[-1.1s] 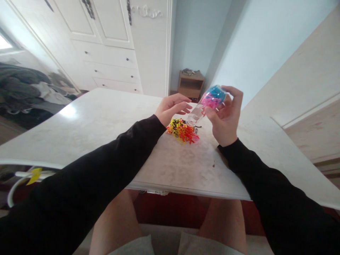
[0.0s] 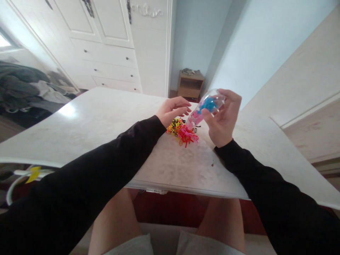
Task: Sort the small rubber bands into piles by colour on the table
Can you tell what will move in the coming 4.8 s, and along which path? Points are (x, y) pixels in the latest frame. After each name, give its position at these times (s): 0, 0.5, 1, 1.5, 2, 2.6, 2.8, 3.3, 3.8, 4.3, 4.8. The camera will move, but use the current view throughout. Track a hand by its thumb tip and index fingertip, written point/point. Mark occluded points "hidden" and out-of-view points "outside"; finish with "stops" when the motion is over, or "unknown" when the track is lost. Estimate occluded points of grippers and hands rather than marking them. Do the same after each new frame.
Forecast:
left hand: (187, 110)/(190, 107) (188, 111)/(190, 108) (188, 111)/(189, 109) (188, 112)/(186, 110) (187, 113)/(187, 112) (186, 112)/(185, 113) (186, 111)/(184, 112) (186, 113)/(184, 115) (193, 113)/(195, 111) (189, 111)/(194, 104) (189, 111)/(181, 110)
right hand: (202, 114)/(218, 93) (206, 110)/(221, 92) (206, 111)/(220, 92) (207, 111)/(225, 92) (200, 115)/(217, 97) (209, 108)/(225, 96) (208, 109)/(228, 95) (217, 100)/(232, 98) (214, 100)/(226, 104) (212, 101)/(225, 106) (210, 103)/(222, 101)

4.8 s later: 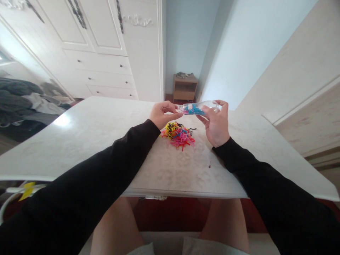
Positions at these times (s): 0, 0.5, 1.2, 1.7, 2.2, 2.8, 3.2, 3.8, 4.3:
clear plastic bottle: (199, 108) (197, 112) (202, 112) (204, 112) (202, 113) (205, 108) (211, 106) (218, 105) (217, 107)
bunch of multicoloured rubber bands: (178, 135) (178, 135) (178, 135) (178, 135) (178, 135) (178, 135) (184, 136) (175, 129) (139, 124)
left hand: (183, 116)/(175, 114) (178, 111)/(175, 114) (180, 117)/(178, 119) (181, 119)/(179, 120) (182, 122)/(186, 118) (183, 132)/(187, 120) (188, 145)/(195, 125) (174, 134)/(177, 129) (145, 126)/(141, 121)
right hand: (202, 107)/(214, 104) (193, 117)/(208, 98) (203, 115)/(218, 95) (205, 114)/(218, 93) (205, 112)/(216, 90) (204, 113)/(215, 92) unknown

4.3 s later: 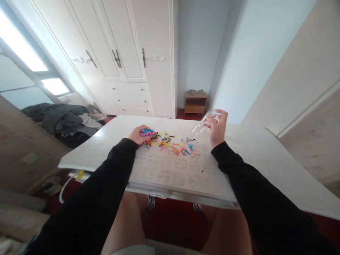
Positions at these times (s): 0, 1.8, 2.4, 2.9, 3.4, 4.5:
clear plastic bottle: (207, 122) (228, 119) (227, 120) (227, 120) (226, 119) (223, 120)
bunch of multicoloured rubber bands: (149, 135) (151, 141) (142, 140) (143, 139) (151, 140) (157, 140)
left hand: (153, 137)/(151, 133) (166, 148)/(164, 137) (140, 128)/(140, 127) (147, 140)/(146, 137) (157, 133)/(155, 131) (159, 137)/(162, 132)
right hand: (208, 117)/(216, 112) (220, 123)/(227, 121) (219, 123)/(226, 121) stops

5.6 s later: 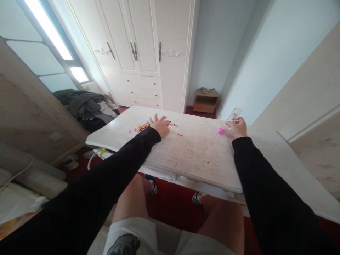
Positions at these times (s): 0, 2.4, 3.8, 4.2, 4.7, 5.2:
right hand: (226, 123)/(233, 121) (233, 116)/(246, 114) (239, 117)/(251, 111) (237, 117)/(245, 112) (238, 117)/(244, 112) (240, 118)/(248, 113)

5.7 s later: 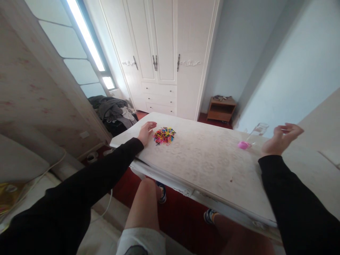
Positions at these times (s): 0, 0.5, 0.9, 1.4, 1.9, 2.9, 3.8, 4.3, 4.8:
pink rubber band: hidden hidden hidden hidden hidden (172, 130) (181, 129) (176, 130) (197, 129)
left hand: (152, 125)/(156, 125) (160, 118)/(161, 120) (164, 124)/(165, 125) (165, 127)/(167, 128) (165, 128)/(167, 128) (170, 133)/(170, 131) (166, 126)/(166, 128) stops
right hand: (273, 132)/(284, 128) (252, 132)/(263, 124) (204, 137)/(203, 133) (173, 135)/(170, 132) (171, 133)/(170, 134) (172, 131)/(171, 132) (181, 129)/(182, 130) (178, 130)/(178, 132) (197, 125)/(199, 124)

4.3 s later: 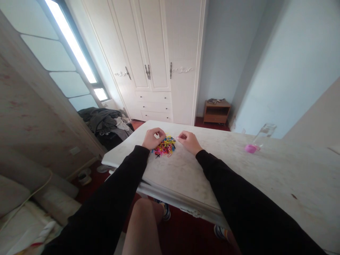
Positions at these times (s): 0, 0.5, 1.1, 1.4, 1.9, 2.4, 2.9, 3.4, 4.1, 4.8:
pink rubber band: (177, 139) (199, 135) stops
yellow rubber band: hidden hidden hidden (170, 136) (188, 143) (188, 145) hidden hidden hidden hidden
black rubber band: hidden hidden hidden hidden hidden hidden hidden hidden (178, 150) (180, 164)
right hand: (179, 139)/(179, 140) (198, 131)/(200, 129) (181, 139)/(178, 138) (174, 142)/(169, 142) (189, 145)/(187, 143) (189, 146)/(186, 144) (182, 148)/(180, 147) (178, 152)/(174, 150) (182, 149)/(179, 150) (182, 164)/(175, 160)

